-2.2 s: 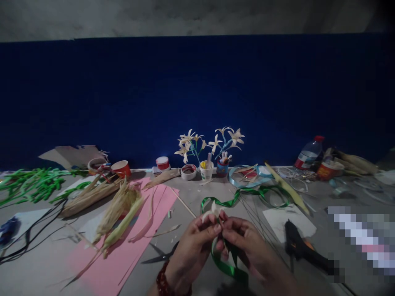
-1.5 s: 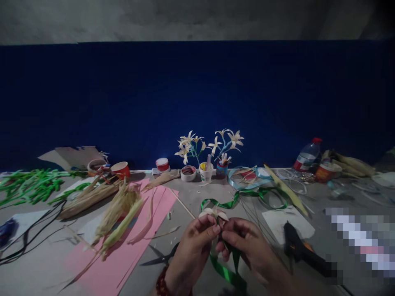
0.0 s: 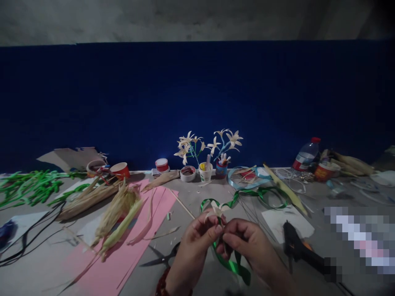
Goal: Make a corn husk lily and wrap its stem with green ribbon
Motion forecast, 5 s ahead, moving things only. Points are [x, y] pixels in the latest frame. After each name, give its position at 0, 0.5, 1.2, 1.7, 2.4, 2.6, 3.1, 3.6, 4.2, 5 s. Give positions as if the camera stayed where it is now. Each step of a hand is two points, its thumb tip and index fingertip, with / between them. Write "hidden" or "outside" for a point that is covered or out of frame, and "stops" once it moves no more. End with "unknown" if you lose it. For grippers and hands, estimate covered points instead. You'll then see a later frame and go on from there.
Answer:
left hand: [223, 227]/[222, 229] [222, 229]/[224, 232] [222, 230]/[224, 233] [222, 230]/[220, 230] [225, 231]/[224, 231] [222, 232]/[218, 229] [224, 230]/[226, 232] [222, 233]/[220, 234] stops
right hand: [223, 235]/[226, 242] [224, 239]/[224, 245] [223, 240]/[222, 243] [223, 235]/[228, 243] [224, 239]/[225, 243] [224, 235]/[229, 242] [223, 239]/[223, 243] [223, 238]/[228, 246] [225, 244]/[229, 253] [222, 238]/[223, 249]

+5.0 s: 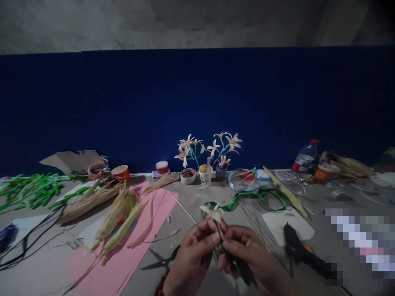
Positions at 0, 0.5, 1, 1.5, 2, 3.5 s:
green satin ribbon: [239, 266] [238, 261] [235, 268] [241, 263] [226, 270] [224, 266]
left hand: [221, 236]/[221, 237] [220, 233]/[217, 235] [222, 230]/[222, 232] [220, 232]/[218, 233] [223, 238]/[223, 239] [222, 231]/[227, 222]
right hand: [222, 239]/[223, 250] [221, 236]/[224, 247] [224, 236]/[224, 245] [225, 235]/[227, 244] [222, 239]/[224, 261] [226, 237]/[213, 225]

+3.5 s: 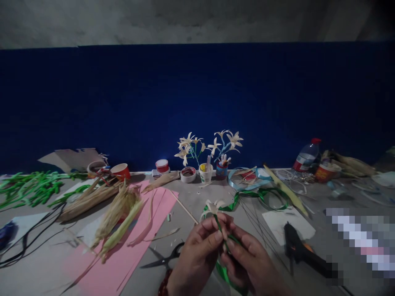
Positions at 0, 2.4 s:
black hot glue gun: [302, 250] [308, 238]
right hand: [227, 238]/[214, 224] [318, 249]/[307, 234]

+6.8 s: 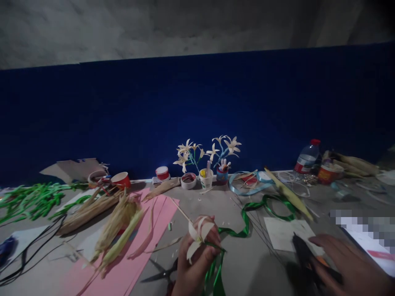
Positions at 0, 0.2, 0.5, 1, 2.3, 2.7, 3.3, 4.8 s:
corn husk lily: [200, 238] [203, 234] [200, 237] [205, 242] [214, 271] [204, 240] [209, 231] [211, 225]
green satin ribbon: [230, 233] [235, 234] [229, 237] [238, 256] [253, 259] [243, 254] [235, 238] [230, 249]
left hand: [214, 246]/[215, 248] [220, 242]/[221, 247] [219, 246]/[220, 249] [224, 249]/[223, 256] [237, 289]/[232, 282] [219, 249]/[216, 250] [227, 245]/[222, 244] [228, 241]/[221, 243]
right hand: [314, 259]/[306, 245] [260, 260]/[261, 253] [236, 261]/[236, 261] [251, 264]/[244, 263] unknown

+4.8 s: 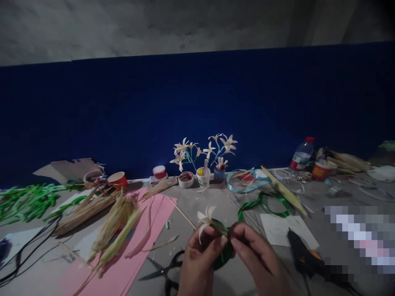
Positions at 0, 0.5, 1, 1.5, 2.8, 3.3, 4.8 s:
corn husk lily: [209, 222] [209, 221] [205, 219] [206, 226] [207, 246] [208, 246] [192, 292]
green satin ribbon: [227, 245] [228, 241] [227, 239] [229, 242] [237, 247] [238, 248] [231, 250]
left hand: [225, 237]/[218, 240] [224, 236]/[217, 239] [219, 234]/[212, 235] [223, 242]/[214, 245] [226, 246]/[221, 253] [224, 250]/[221, 253] [224, 282]/[225, 271]
right hand: [233, 237]/[232, 249] [238, 238]/[232, 238] [236, 247]/[231, 236] [235, 250]/[229, 243] [243, 253]/[239, 255] [244, 256]/[239, 259] [236, 280]/[229, 281]

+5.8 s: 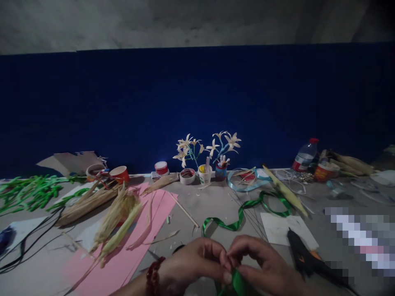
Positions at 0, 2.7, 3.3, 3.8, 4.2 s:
corn husk lily: hidden hidden [225, 279] [231, 276] [212, 278]
black scissors: [162, 259] [171, 256] [246, 234] hidden hidden
left hand: [234, 284]/[230, 273] [215, 279]/[208, 279] [219, 249]/[215, 251] [221, 242]/[216, 243] [226, 250]/[223, 251]
right hand: [238, 272]/[232, 267] [176, 250]/[174, 243] [253, 252]/[252, 251] unknown

